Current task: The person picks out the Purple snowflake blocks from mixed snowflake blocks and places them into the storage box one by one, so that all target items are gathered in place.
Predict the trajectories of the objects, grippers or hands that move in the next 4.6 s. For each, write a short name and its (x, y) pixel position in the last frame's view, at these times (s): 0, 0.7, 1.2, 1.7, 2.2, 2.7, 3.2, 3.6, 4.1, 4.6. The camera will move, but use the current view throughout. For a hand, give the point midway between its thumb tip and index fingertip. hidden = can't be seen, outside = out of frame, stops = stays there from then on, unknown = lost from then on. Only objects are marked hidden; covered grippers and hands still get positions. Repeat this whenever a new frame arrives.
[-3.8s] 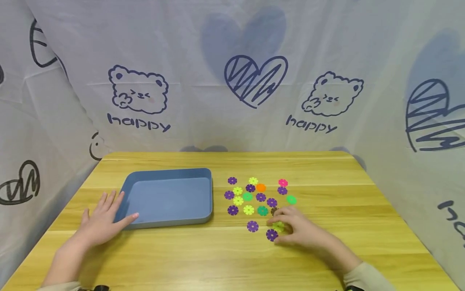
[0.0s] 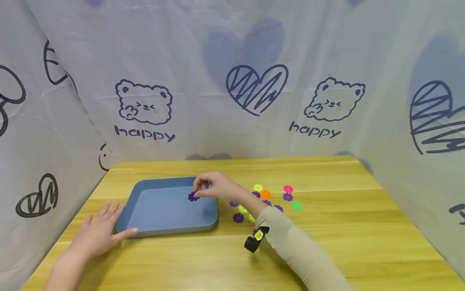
dark purple snowflake block: (193, 196) (159, 186) (154, 193) (154, 197) stops
right hand: (195, 191) (164, 181) (159, 188) (159, 192) (165, 186) (199, 182) (235, 197) (252, 219) (253, 230) (254, 231)

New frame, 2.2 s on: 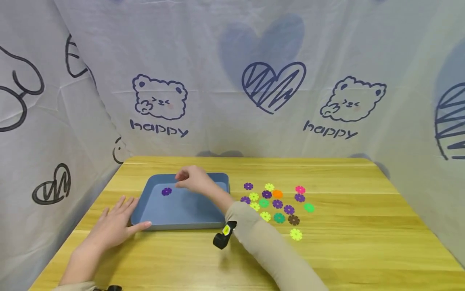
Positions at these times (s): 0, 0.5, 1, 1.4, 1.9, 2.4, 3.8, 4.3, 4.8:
purple snowflake block: (270, 233) (270, 233) (270, 233) (270, 233) (270, 233) (270, 235) (221, 205) (196, 190) (180, 184)
right hand: (178, 181) (212, 179) (248, 195) (263, 219) (264, 229) (265, 230) (221, 200) (197, 185) (184, 180)

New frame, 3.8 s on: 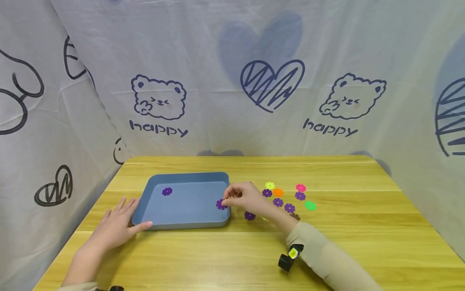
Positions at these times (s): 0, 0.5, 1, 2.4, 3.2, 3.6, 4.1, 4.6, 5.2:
purple snowflake block: (222, 205) (196, 190) (181, 183) (179, 190) stops
right hand: (222, 199) (198, 185) (184, 179) (192, 181) (229, 193) (246, 205) (246, 211) (248, 211) (244, 203)

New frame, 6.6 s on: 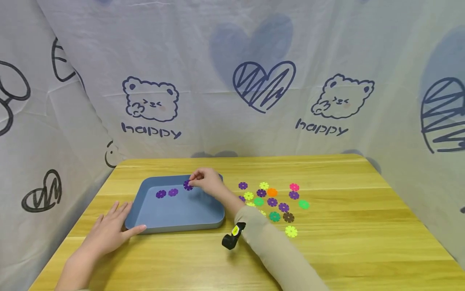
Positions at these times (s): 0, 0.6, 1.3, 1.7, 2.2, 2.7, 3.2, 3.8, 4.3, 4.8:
purple snowflake block: (241, 199) (241, 199) (241, 199) (241, 199) (241, 199) (241, 199) (240, 199) (231, 189) (209, 184) (200, 188)
right hand: (191, 180) (191, 184) (196, 184) (215, 181) (237, 189) (238, 196) (238, 196) (229, 184) (210, 179) (201, 182)

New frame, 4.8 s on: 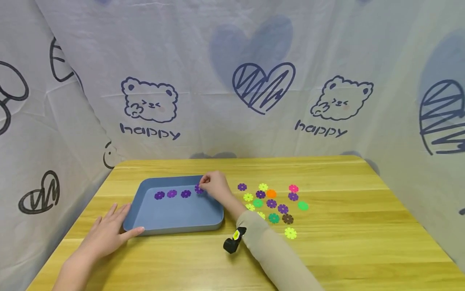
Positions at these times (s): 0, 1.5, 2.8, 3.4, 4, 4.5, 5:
purple snowflake block: (242, 187) (242, 187) (243, 186) (238, 183) (214, 181) (182, 192) (163, 205)
right hand: (201, 183) (233, 170) (240, 184) (237, 179) (215, 177) (184, 188) (166, 199)

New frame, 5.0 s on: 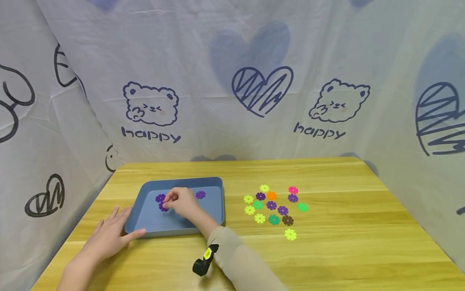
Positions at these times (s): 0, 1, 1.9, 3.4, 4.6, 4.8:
dark purple snowflake block: (261, 196) (261, 196) (261, 196) (261, 196) (237, 192) (225, 191)
right hand: (167, 201) (163, 200) (214, 194) (255, 193) (235, 186) (225, 186)

